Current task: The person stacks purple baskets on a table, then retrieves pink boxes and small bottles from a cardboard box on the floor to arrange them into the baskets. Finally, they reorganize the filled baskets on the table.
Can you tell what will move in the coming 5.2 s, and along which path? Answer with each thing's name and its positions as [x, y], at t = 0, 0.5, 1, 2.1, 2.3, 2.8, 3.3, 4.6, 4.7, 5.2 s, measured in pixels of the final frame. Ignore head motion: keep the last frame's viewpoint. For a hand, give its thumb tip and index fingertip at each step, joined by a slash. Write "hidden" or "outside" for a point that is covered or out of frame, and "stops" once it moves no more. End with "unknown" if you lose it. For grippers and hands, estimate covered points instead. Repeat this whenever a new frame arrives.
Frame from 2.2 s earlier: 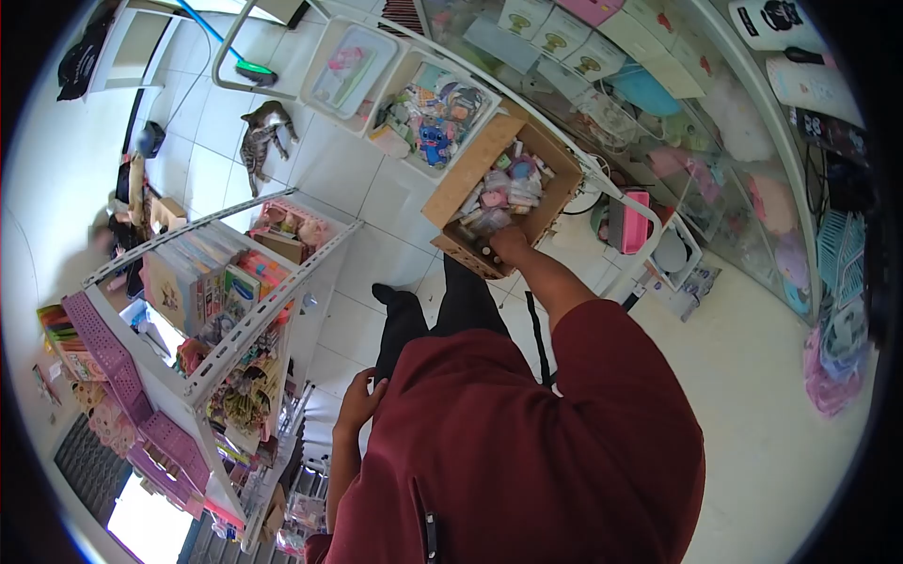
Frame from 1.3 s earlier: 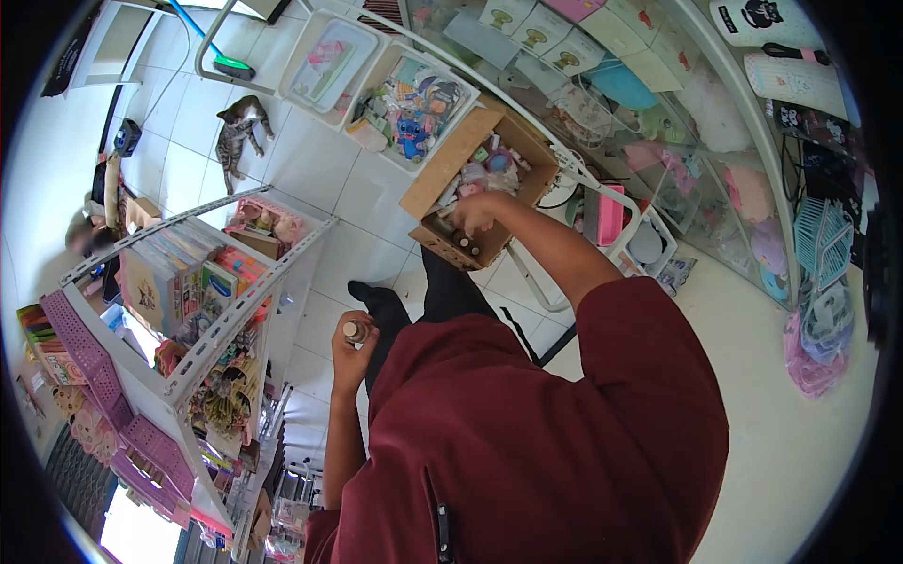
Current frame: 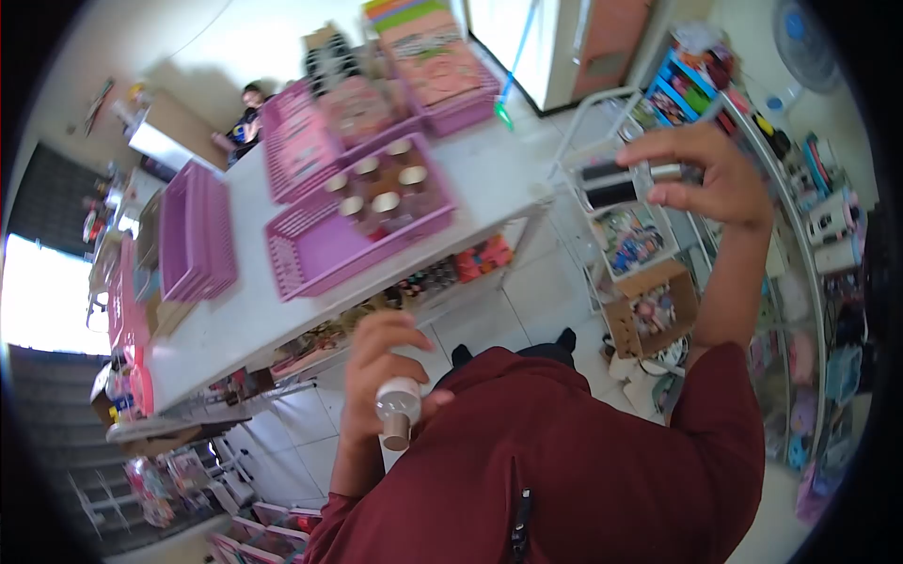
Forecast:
small clear bottle with white label: [398, 409] [313, 343] [229, 278] [330, 247] [330, 247] [330, 247] [330, 247] [318, 253] stops
small bottle with black label: [628, 183] [320, 234] hidden [281, 233] [281, 233] [281, 233] [281, 233] [281, 233] [281, 233] [301, 220]
left hand: [453, 391]/[421, 380] [337, 336]/[307, 331] [263, 260]/[245, 248] [311, 193]/[315, 164] [330, 189]/[337, 169] [341, 173]/[345, 144] [352, 179]/[364, 162] [310, 259]/[312, 239] [306, 261]/[310, 237] [296, 222]/[299, 198]
right hand: [659, 200]/[630, 162] [322, 231]/[309, 233] [219, 313]/[187, 296] [369, 218]/[348, 202] [406, 212]/[381, 193] [419, 178]/[395, 155] [431, 197]/[426, 180] [344, 206]/[329, 202] stops

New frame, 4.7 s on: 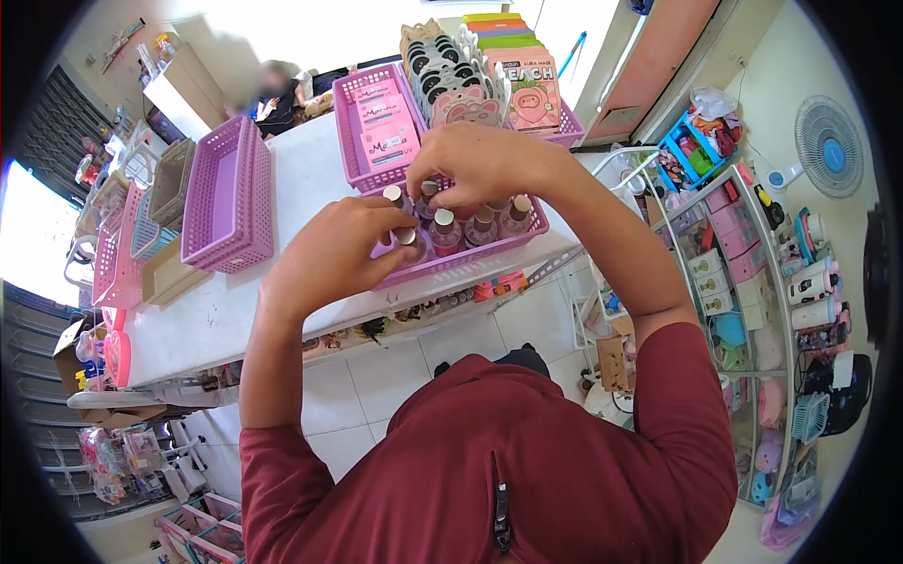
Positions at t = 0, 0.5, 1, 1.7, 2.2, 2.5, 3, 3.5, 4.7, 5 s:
small yellowish bottle with metallic cap: hidden hidden hidden hidden hidden hidden [642, 347] [580, 357] [462, 415] [327, 360]
small clear bottle with yellow and white label: hidden hidden hidden hidden hidden hidden hidden hidden [672, 253] [367, 216]
left hand: [404, 251]/[412, 228] [389, 209]/[394, 185] [380, 282]/[377, 248] [452, 399]/[442, 399] [537, 406]/[525, 405] [550, 393]/[537, 393] [638, 362]/[627, 343] [590, 366]/[583, 358] [509, 407]/[483, 399] [371, 348]/[346, 351]
right hand: [444, 204]/[423, 195] [447, 201]/[428, 191] [569, 169]/[553, 123] [641, 363]/[638, 363] [631, 366]/[629, 359] [631, 365]/[630, 360] [643, 346]/[643, 340] [608, 371]/[607, 372] [686, 265]/[679, 237] [394, 230]/[373, 196]

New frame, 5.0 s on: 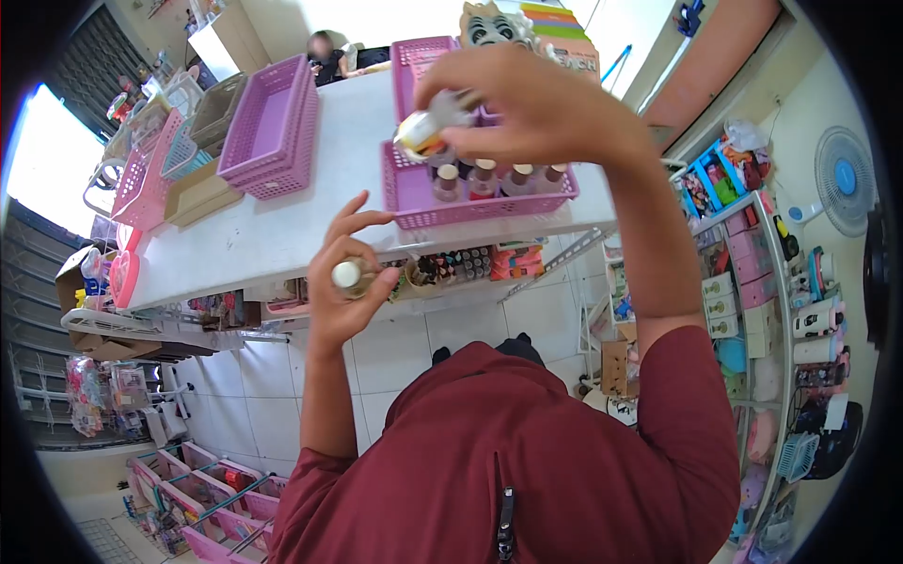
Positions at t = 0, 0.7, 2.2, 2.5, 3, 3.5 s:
purple plastic basket for bottles: [477, 183] [477, 183] [430, 211] [373, 226] [331, 218] [345, 165]
small clear bottle with white label: [447, 183] [447, 183] [400, 231] [349, 257] [332, 244] [361, 172]
small bottle with black label: hidden hidden [386, 195] [326, 224] [294, 238] [324, 180]
small yellowish bottle with metallic cap: [351, 276] [358, 266] [368, 247] [321, 279] [327, 281] [362, 205]
small clear bottle with yellow and white label: [430, 127] [399, 169] [351, 210] [296, 246] [286, 275] [322, 215]
left hand: [398, 272]/[373, 270] [395, 263]/[372, 260] [370, 274]/[318, 178] [334, 303]/[258, 225] [361, 288]/[259, 254] [404, 213]/[292, 203]
right hand: [454, 141]/[438, 114] [410, 164]/[396, 148] [543, 219]/[542, 170] [457, 216]/[453, 168] [423, 148]/[426, 114] [432, 164]/[430, 120]

